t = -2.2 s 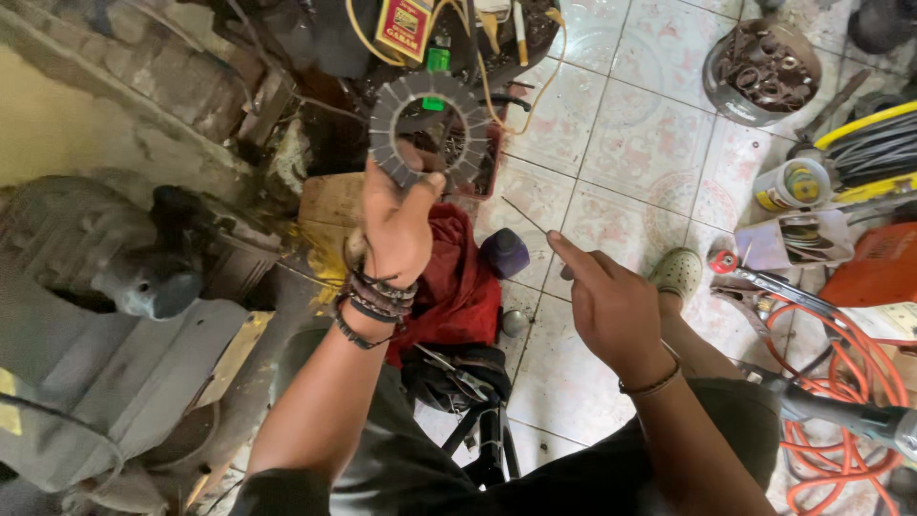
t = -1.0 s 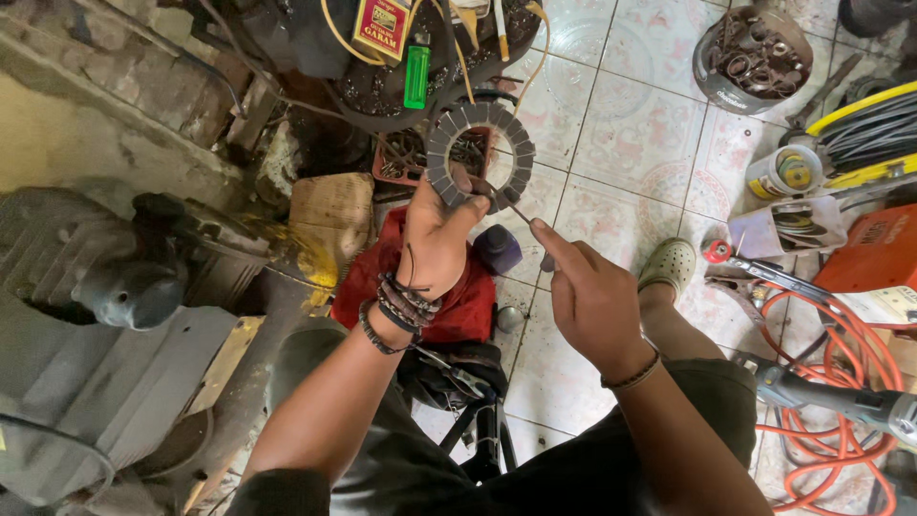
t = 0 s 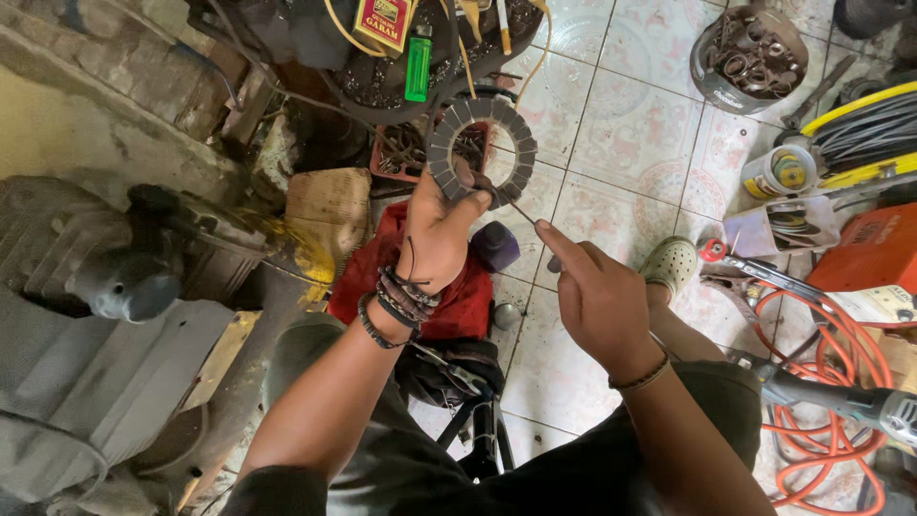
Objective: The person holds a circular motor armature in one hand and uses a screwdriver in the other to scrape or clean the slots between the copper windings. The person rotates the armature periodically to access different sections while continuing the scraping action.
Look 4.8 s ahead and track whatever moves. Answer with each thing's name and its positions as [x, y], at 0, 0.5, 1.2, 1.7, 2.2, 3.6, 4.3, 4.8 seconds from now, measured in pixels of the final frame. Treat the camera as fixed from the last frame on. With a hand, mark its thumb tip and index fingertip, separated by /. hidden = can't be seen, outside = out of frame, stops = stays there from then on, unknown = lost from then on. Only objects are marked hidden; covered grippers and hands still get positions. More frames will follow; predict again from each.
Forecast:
grey slotted armature ring: [481, 153] [474, 153] [450, 134] [469, 147] [433, 126] [479, 153] [489, 161] [429, 125]
thin metal screwdriver tool: [532, 221] [527, 217] [528, 223] [525, 217] [550, 209] [529, 213] [532, 215] [545, 211]
left hand: [480, 193]/[470, 184] [471, 192]/[462, 185] [452, 179]/[438, 172] [470, 188]/[460, 179] [436, 168]/[422, 162] [477, 190]/[464, 184] [487, 194]/[474, 188] [435, 152]/[418, 143]
right hand: [572, 264]/[539, 228] [568, 260]/[535, 222] [573, 263]/[537, 228] [569, 261]/[535, 224] [593, 253]/[559, 217] [575, 255]/[540, 221] [579, 256]/[541, 220] [592, 256]/[555, 219]

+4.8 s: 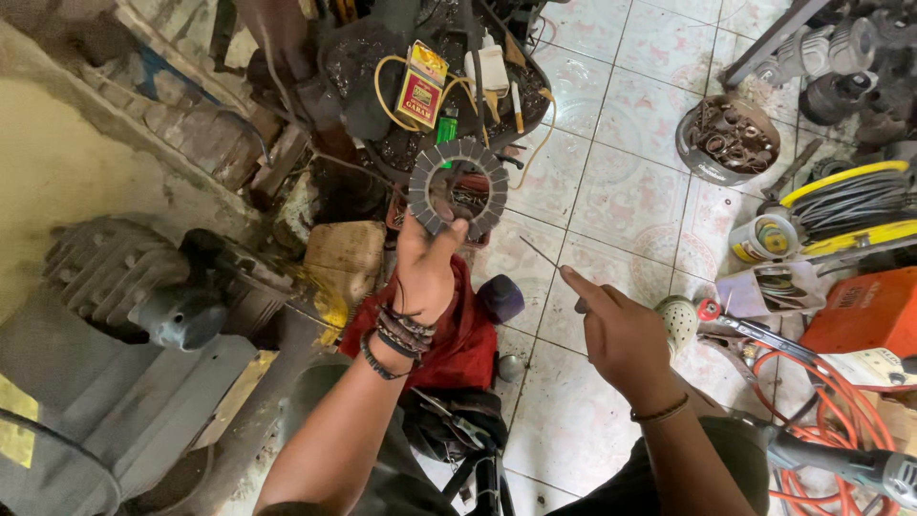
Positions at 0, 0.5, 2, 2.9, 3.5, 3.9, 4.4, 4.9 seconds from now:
grey slotted armature ring: [458, 189] [488, 199] [486, 209] [498, 216] [507, 225] [512, 228] [508, 228] [486, 214]
thin metal screwdriver tool: [555, 265] [566, 251] [553, 252] [542, 251] [545, 245] [547, 244] [543, 244] [532, 252]
left hand: [463, 212]/[449, 204] [482, 223]/[480, 215] [500, 241]/[501, 229] [516, 245]/[514, 237] [523, 254]/[521, 247] [531, 258]/[529, 253] [527, 253]/[524, 249] [507, 241]/[503, 234]
right hand: [597, 307]/[563, 273] [589, 289]/[574, 253] [575, 297]/[561, 253] [567, 298]/[553, 252] [565, 292]/[555, 247] [566, 291]/[558, 246] [564, 290]/[555, 246] [554, 300]/[544, 258]

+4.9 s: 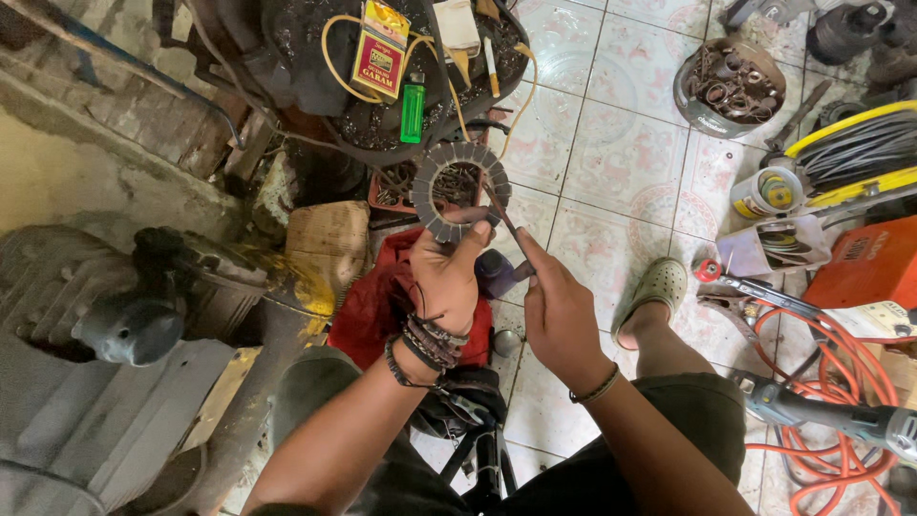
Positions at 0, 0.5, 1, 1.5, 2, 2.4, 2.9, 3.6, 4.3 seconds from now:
grey slotted armature ring: [461, 191] [448, 187] [453, 193] [445, 189] [464, 197] [452, 195] [472, 203] [418, 185] [430, 173]
thin metal screwdriver tool: [513, 231] [509, 233] [508, 231] [504, 232] [507, 223] [504, 230] [507, 222] [493, 240] [517, 241]
left hand: [485, 220]/[482, 211] [477, 217]/[470, 205] [481, 221]/[475, 211] [475, 217]/[471, 210] [487, 226]/[483, 217] [477, 224]/[476, 218] [493, 234]/[491, 225] [441, 214]/[440, 206] [451, 204]/[443, 182]
right hand: [539, 281]/[525, 236] [540, 286]/[518, 238] [538, 285]/[517, 237] [535, 288]/[513, 240] [536, 279]/[516, 234] [535, 284]/[511, 236] [537, 279]/[514, 230] [531, 297]/[505, 249] [550, 295]/[531, 248]

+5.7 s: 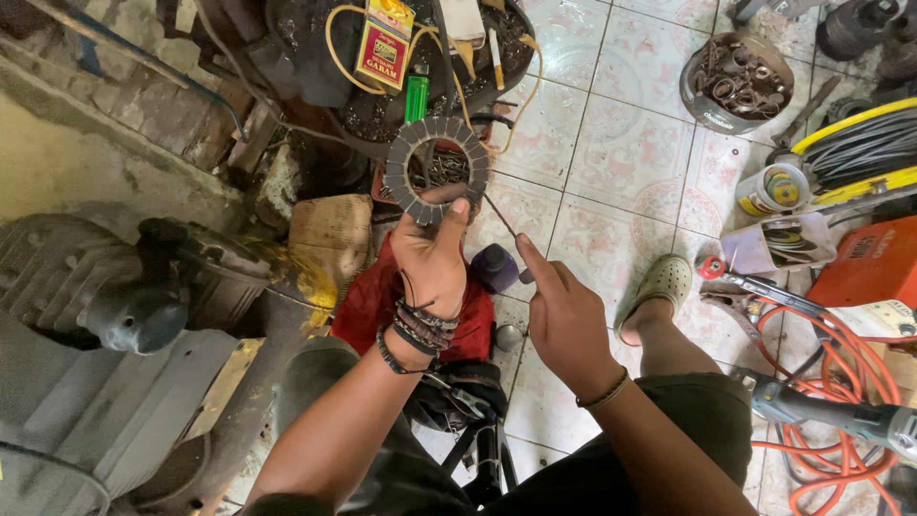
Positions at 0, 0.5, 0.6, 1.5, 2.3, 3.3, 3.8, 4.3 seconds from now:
grey slotted armature ring: [437, 169] [447, 178] [464, 186] [471, 195] [418, 161] [472, 177] [471, 183] [479, 187]
thin metal screwdriver tool: [513, 234] [510, 226] [511, 222] [509, 217] [513, 239] [537, 223] [531, 223] [525, 226]
left hand: [461, 199]/[458, 188] [471, 211]/[465, 204] [486, 217]/[482, 208] [490, 219]/[487, 212] [438, 190]/[436, 179] [489, 214]/[485, 203] [492, 214]/[486, 206] [494, 222]/[492, 212]
right hand: [543, 289]/[523, 238] [543, 283]/[519, 233] [541, 280]/[520, 229] [539, 273]/[516, 226] [548, 294]/[524, 246] [565, 269]/[549, 224] [558, 270]/[544, 219] [554, 278]/[540, 229]

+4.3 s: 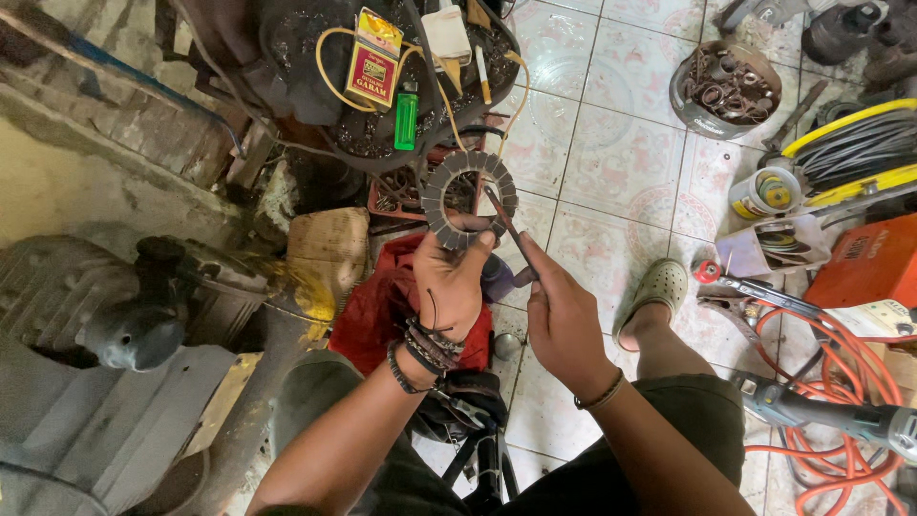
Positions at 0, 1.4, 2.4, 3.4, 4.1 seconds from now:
grey slotted armature ring: [470, 199] [461, 207] [439, 198] [444, 206] [411, 184]
thin metal screwdriver tool: [516, 236] [509, 236] [497, 240] [486, 231] [494, 243]
left hand: [486, 233]/[483, 223] [477, 235]/[477, 235] [460, 227]/[457, 221] [466, 234]/[461, 227] [433, 214]/[431, 207]
right hand: [546, 288]/[531, 239] [539, 289]/[516, 240] [530, 295]/[506, 247] [518, 286]/[493, 236] [531, 299]/[505, 250]

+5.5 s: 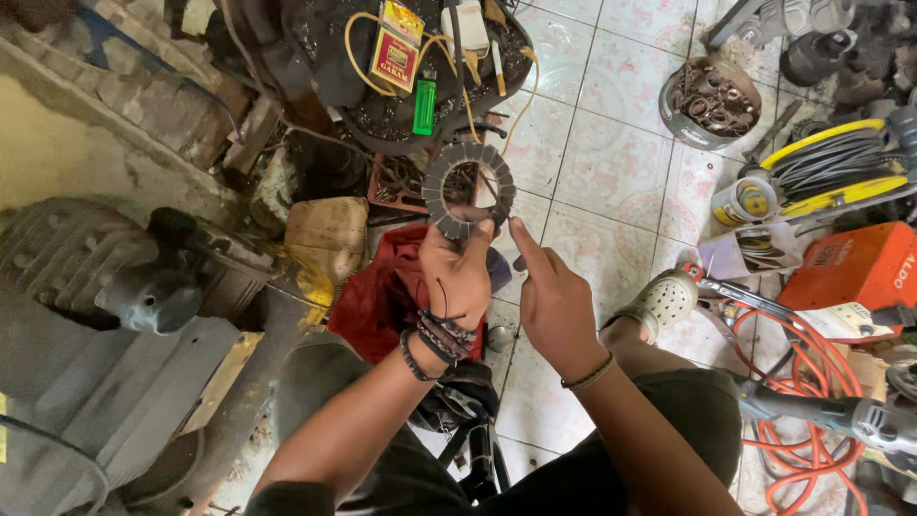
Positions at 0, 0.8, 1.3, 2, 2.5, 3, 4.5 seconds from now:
grey slotted armature ring: [468, 191] [470, 196] [468, 190] [471, 191] [469, 190] [408, 151] [456, 165]
left hand: [484, 220]/[484, 215] [483, 220]/[484, 215] [484, 218]/[480, 209] [484, 213]/[483, 209] [482, 214]/[480, 210] [422, 178]/[419, 174] [460, 192]/[458, 188]

